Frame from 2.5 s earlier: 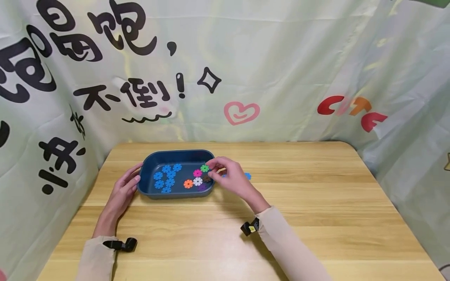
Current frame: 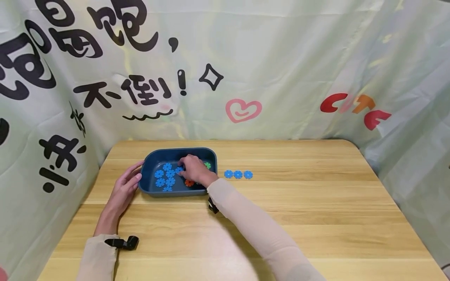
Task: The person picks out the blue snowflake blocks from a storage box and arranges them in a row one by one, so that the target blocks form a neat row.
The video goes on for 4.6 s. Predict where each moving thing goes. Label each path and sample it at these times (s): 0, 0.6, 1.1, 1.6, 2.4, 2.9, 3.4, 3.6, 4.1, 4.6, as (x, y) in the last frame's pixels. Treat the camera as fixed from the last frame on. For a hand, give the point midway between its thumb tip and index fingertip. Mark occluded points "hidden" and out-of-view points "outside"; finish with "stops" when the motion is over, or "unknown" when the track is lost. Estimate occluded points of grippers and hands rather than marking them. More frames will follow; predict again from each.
blue snowflake block: (179, 170) (179, 171) (180, 166) (182, 166) (196, 172) (208, 176) (219, 179) (226, 178) (240, 173) (253, 169)
right hand: (180, 170) (182, 169) (182, 163) (183, 164) (197, 171) (209, 177) (222, 181) (228, 179) (244, 174) (256, 171)

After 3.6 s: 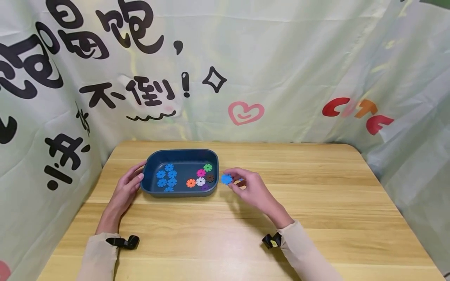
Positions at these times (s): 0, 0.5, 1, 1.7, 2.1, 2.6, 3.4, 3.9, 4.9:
blue snowflake block: (227, 180) (241, 175) (254, 171) (260, 178) stops
right hand: (230, 180) (245, 176) (258, 173) (264, 179) (265, 179) (264, 179) (256, 178) (243, 181) (201, 180)

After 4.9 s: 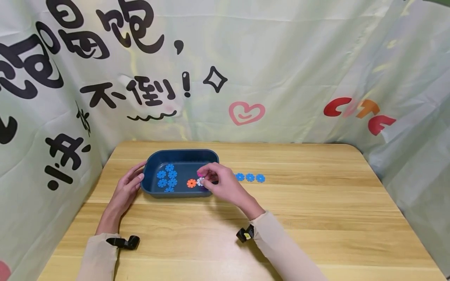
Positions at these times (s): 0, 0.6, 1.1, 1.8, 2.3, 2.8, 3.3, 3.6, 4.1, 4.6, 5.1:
blue snowflake block: (172, 183) (172, 183) (172, 183) (172, 183) (174, 184) (177, 177) (182, 173) (184, 172) (191, 174) (201, 175) (210, 180)
right hand: (202, 180) (185, 178) (180, 178) (174, 183) (175, 184) (179, 176) (183, 171) (184, 171) (192, 175) (203, 177) (211, 182)

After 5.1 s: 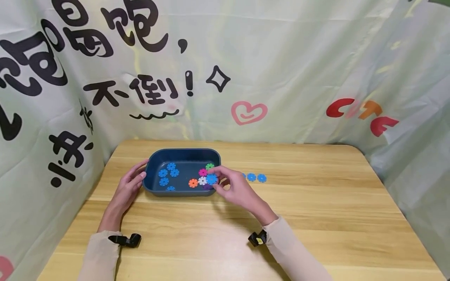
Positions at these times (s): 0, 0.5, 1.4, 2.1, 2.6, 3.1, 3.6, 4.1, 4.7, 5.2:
blue snowflake block: (212, 180) (224, 180) (249, 177) (270, 170) (276, 172) (276, 176) (274, 177) (273, 178) (272, 178) hidden
right hand: (213, 181) (226, 181) (252, 178) (272, 172) (279, 173) (279, 177) (277, 179) (276, 178) (277, 178) (270, 172)

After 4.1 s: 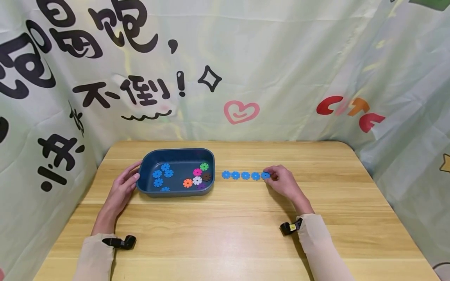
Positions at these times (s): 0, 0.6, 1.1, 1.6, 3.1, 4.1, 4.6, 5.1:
right hand: (269, 176) (270, 176) (263, 170) (247, 175) (187, 177) (168, 183) (168, 188) (169, 189)

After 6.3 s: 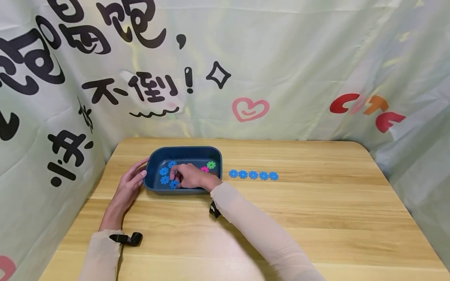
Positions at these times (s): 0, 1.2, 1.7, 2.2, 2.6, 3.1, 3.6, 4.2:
blue snowflake block: (174, 183) (183, 170) (187, 171) (195, 170) (202, 170) (210, 171) (219, 175) (234, 178)
right hand: (178, 184) (184, 170) (189, 173) (197, 172) (203, 172) (211, 173) (221, 176) (236, 179)

